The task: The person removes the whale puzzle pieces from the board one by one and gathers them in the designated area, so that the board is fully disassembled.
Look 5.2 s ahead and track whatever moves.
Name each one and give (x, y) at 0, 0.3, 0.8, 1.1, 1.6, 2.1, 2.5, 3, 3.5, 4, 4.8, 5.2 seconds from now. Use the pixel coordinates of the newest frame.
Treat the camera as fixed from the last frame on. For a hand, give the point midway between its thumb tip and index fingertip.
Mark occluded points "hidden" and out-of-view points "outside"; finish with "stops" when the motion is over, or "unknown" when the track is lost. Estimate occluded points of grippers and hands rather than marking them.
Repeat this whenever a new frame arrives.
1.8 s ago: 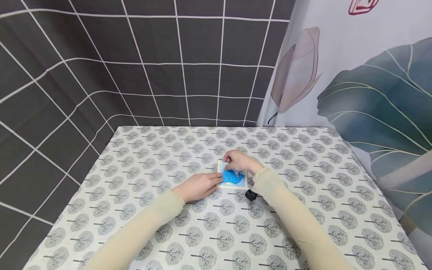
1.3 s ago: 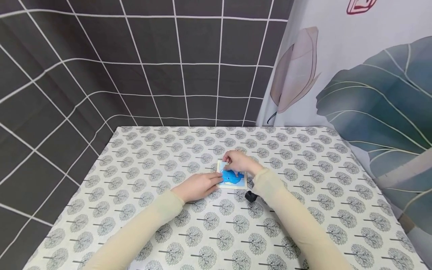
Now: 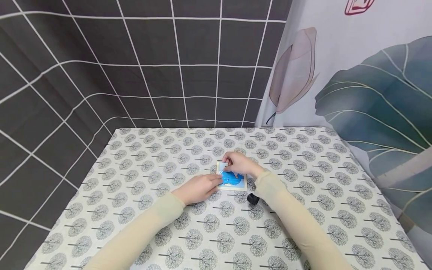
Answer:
pale blue corner puzzle piece: (223, 167) (223, 166) (222, 166) (222, 166) (223, 164) (232, 154) (243, 151) (257, 156) (260, 159) stops
right hand: (226, 168) (226, 168) (225, 165) (224, 163) (226, 160) (235, 151) (247, 149) (261, 154) (263, 157) stops

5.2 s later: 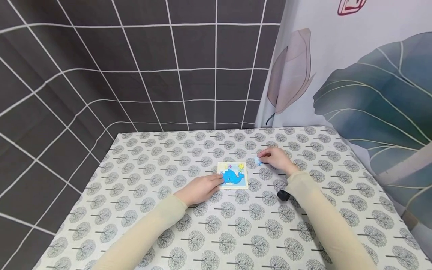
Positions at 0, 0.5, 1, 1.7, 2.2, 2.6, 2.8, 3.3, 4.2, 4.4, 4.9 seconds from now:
right hand: (262, 158) (261, 154) (244, 159) (233, 167) stops

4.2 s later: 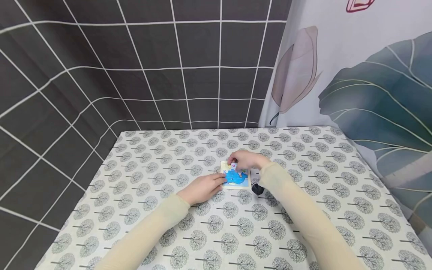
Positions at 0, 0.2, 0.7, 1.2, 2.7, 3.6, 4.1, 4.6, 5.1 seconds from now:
puzzle piece with pink and blue spout: (234, 166) (234, 165) (233, 165) (234, 166) (236, 164) (237, 161) (237, 161) (247, 158) (264, 158)
right hand: (236, 169) (235, 169) (236, 170) (236, 169) (237, 168) (237, 165) (240, 161) (249, 156) (266, 154)

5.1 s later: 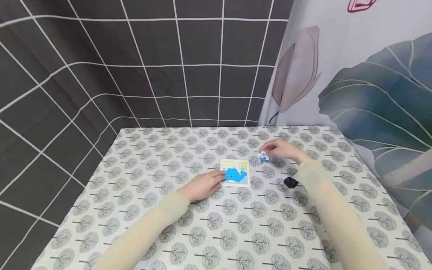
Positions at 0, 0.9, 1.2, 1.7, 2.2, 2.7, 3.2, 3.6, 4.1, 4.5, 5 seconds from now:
puzzle piece with pink and blue spout: (263, 156) (273, 158) stops
right hand: (266, 152) (277, 155) (277, 154) (277, 155) stops

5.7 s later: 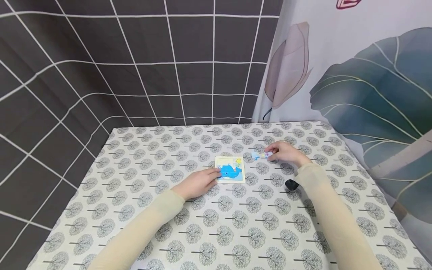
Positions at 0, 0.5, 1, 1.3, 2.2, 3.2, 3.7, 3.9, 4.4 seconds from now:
right hand: (269, 155) (267, 152) (252, 152) (244, 158) (238, 166) (239, 167) (237, 167) (236, 165) (239, 164)

